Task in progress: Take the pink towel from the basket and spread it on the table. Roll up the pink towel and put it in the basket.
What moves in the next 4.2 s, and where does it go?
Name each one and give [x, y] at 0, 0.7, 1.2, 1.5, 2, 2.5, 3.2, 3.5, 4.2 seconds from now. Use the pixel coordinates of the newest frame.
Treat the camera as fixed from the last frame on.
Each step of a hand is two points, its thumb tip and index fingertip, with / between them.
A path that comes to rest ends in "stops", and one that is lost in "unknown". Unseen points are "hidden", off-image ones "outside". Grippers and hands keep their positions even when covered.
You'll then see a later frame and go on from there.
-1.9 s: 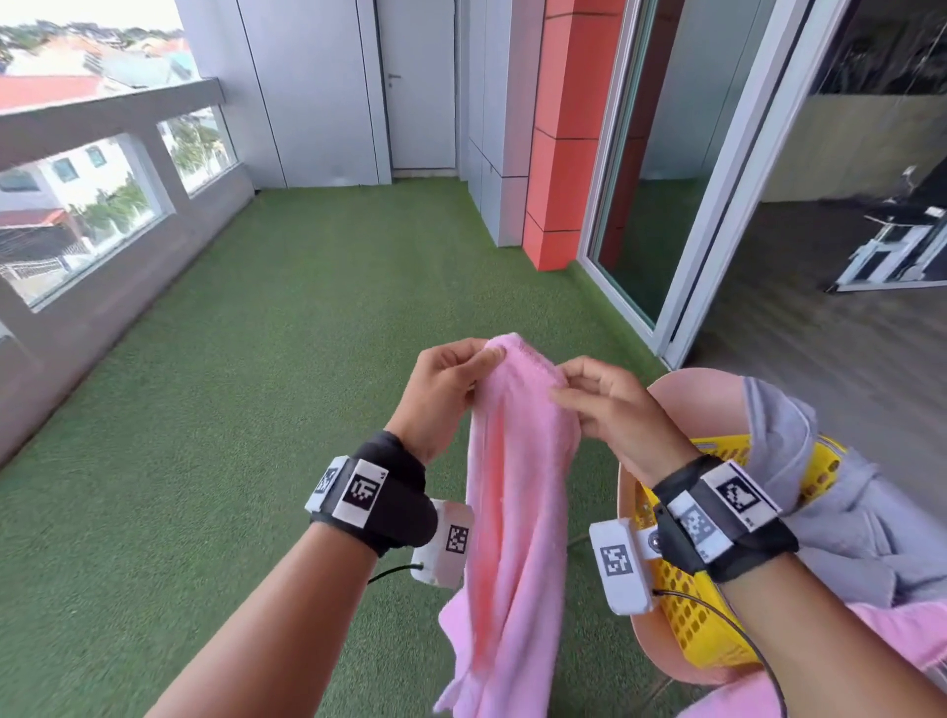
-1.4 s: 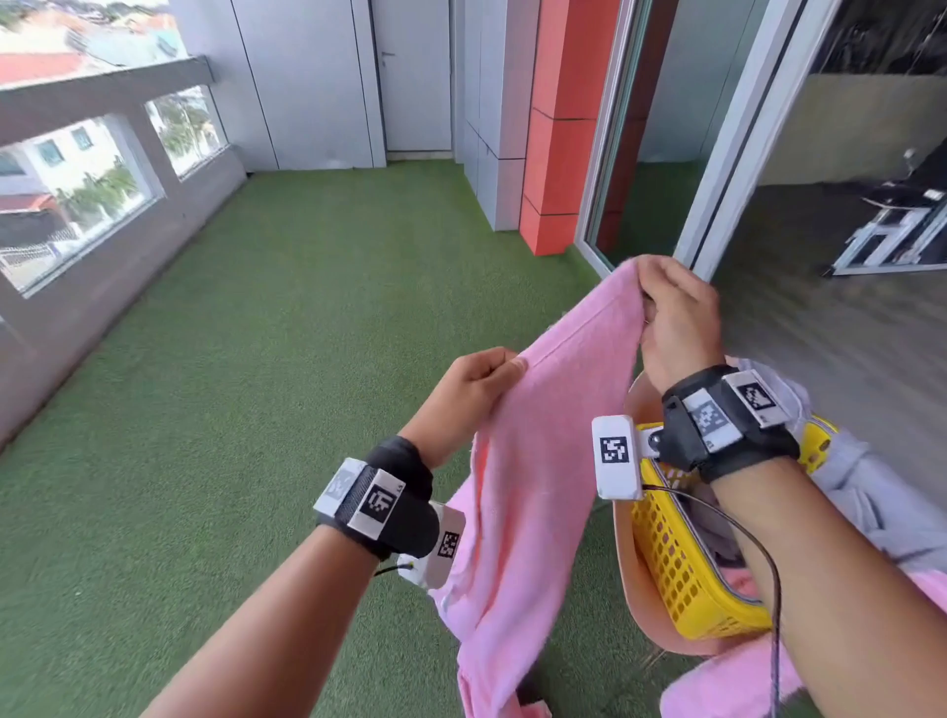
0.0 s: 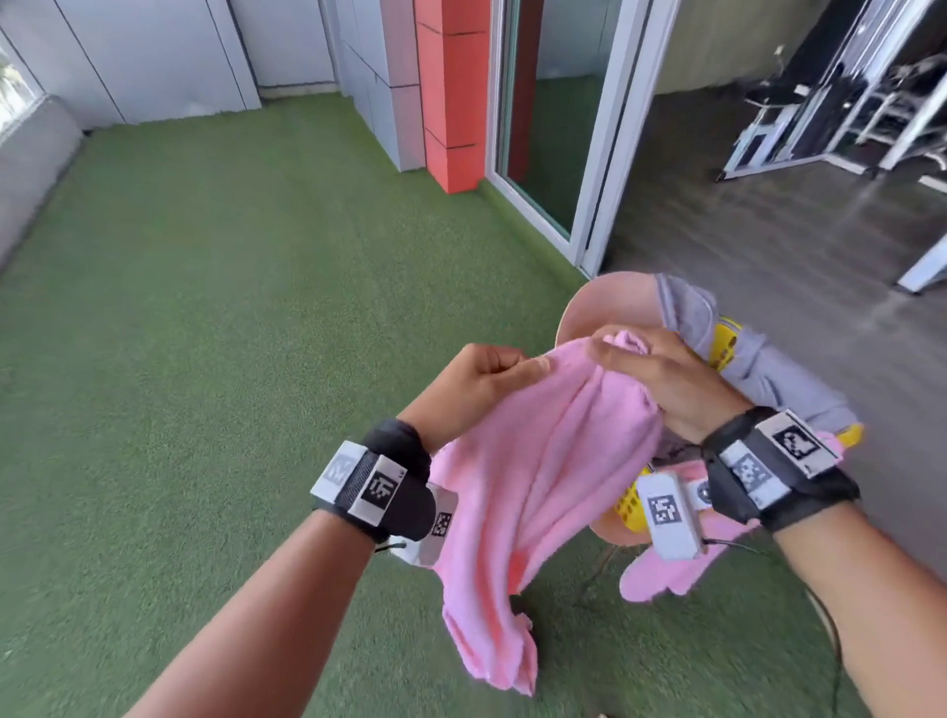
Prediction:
pink terry towel: [521, 474] [773, 562] outside outside outside outside outside outside hidden
left hand: [547, 362]/[510, 393] [900, 474]/[844, 491] outside outside outside outside outside unknown
right hand: [581, 340]/[589, 363] outside outside outside outside outside outside unknown

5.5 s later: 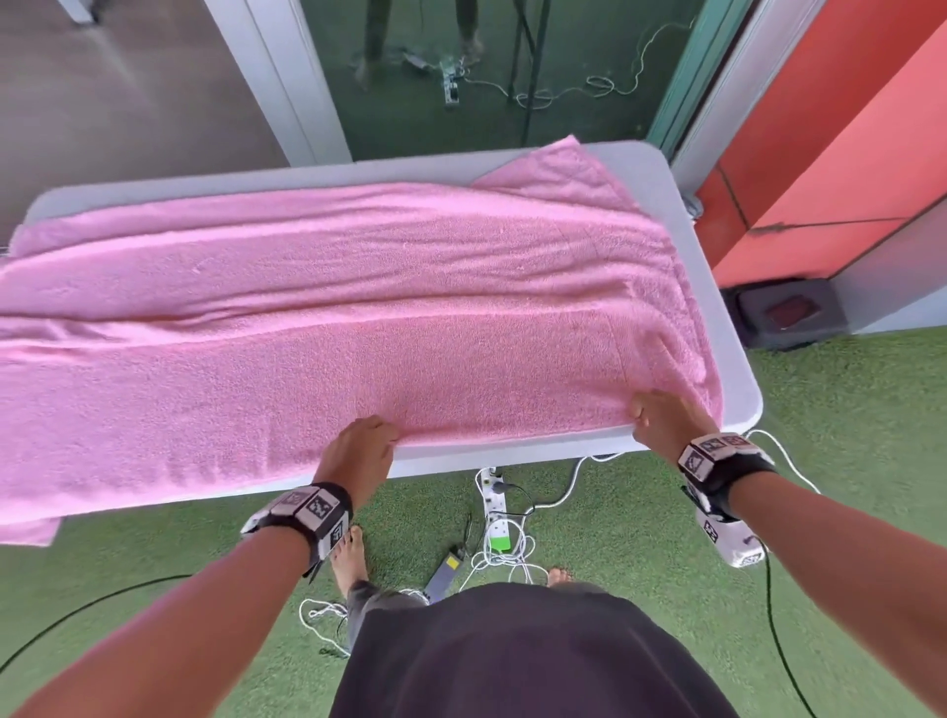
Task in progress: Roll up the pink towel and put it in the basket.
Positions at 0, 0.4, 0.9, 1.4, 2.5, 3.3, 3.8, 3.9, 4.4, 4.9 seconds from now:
pink terry towel: [355, 333] [356, 333] [365, 344] [365, 315] [333, 374] [333, 374] [333, 374] [333, 374] [333, 374] [329, 359]
left hand: [390, 439]/[402, 431] [391, 436]/[399, 435] [401, 487]/[411, 489] [54, 532]/[72, 499] unknown
right hand: [640, 421]/[624, 408] [643, 409]/[630, 406] [644, 479]/[635, 470] [232, 484]/[232, 475] unknown

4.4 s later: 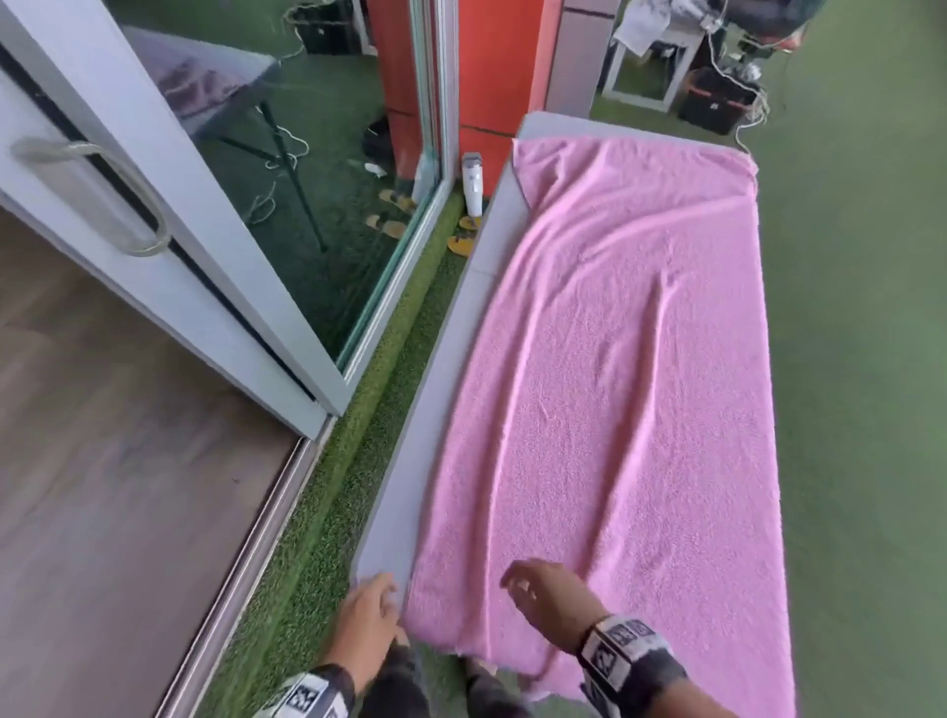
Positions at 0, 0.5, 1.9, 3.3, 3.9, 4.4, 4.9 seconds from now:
pink terry towel: [621, 378] [628, 366] [617, 364] [576, 376] stops

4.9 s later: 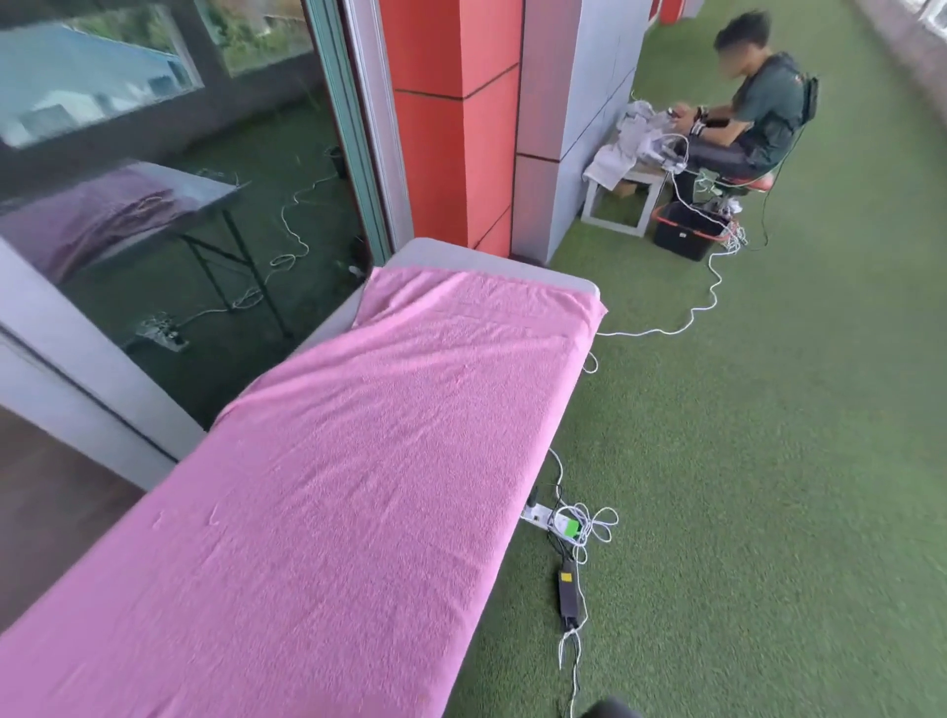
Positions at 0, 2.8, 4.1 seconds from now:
pink terry towel: [348, 496] [348, 496] [390, 464]

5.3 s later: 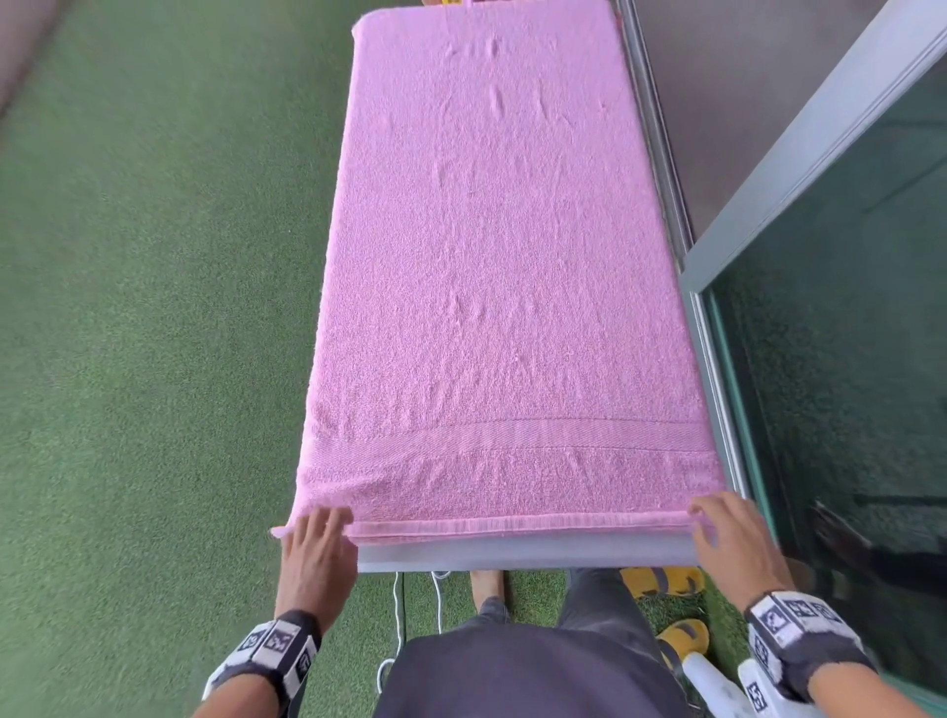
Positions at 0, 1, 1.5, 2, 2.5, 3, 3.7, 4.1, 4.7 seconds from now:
left hand: [341, 553]/[348, 525] [350, 554]/[357, 531] [336, 506]/[338, 502] [338, 530]/[348, 503] [333, 510]/[343, 499] [348, 507]/[354, 512] [338, 499]/[352, 496] [330, 512]/[353, 485] [345, 518]/[354, 533]
right hand: [699, 537]/[690, 519] [692, 544]/[681, 528] [705, 508]/[698, 500] [690, 510]/[671, 490] [688, 507]/[681, 500] [688, 497]/[678, 498] [686, 497]/[669, 491] [685, 510]/[676, 495] [690, 513]/[674, 509]

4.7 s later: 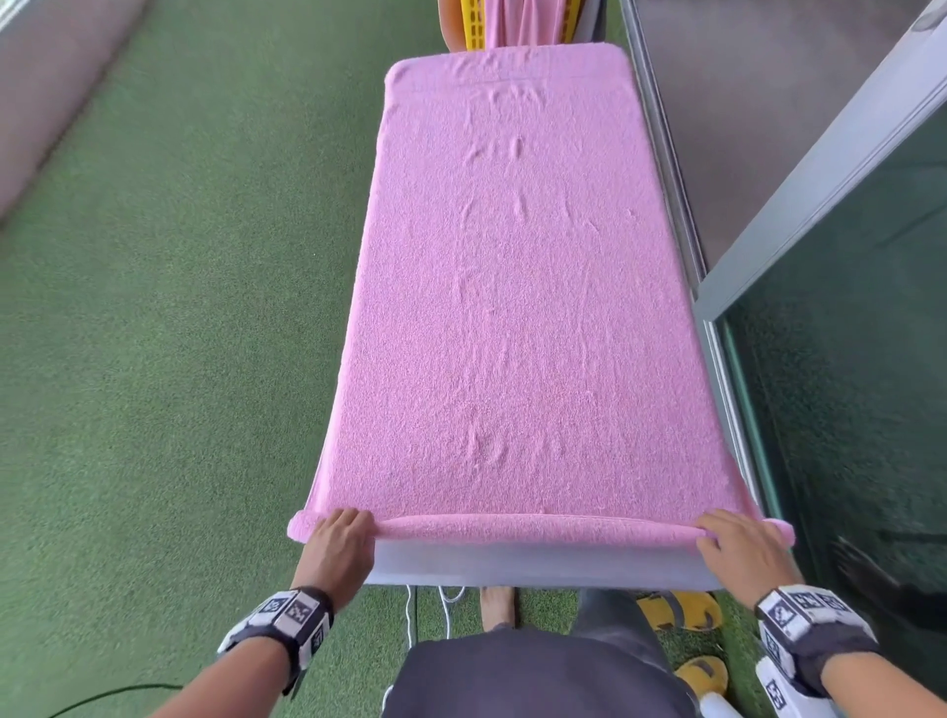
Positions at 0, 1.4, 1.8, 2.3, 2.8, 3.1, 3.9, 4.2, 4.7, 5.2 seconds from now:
pink terry towel: [522, 296] [524, 316] [521, 332] [523, 337] [523, 354] [521, 342] [522, 343] [521, 341] [521, 352] [522, 362]
left hand: [365, 528]/[374, 543] [350, 539]/[367, 511] [371, 589]/[378, 560] [370, 587]/[378, 564] [366, 560]/[370, 568] [384, 588]/[380, 537] [373, 505]/[382, 496] [382, 554]/[384, 510] [384, 553]/[387, 520] [398, 546]/[400, 528]
right hand: [706, 536]/[691, 532] [708, 556]/[697, 541] [695, 601]/[681, 577] [698, 591]/[690, 564] [693, 581]/[685, 560] [681, 572]/[677, 525] [677, 514]/[665, 495] [673, 540]/[660, 508] [671, 550]/[657, 515] [666, 538]/[649, 512]

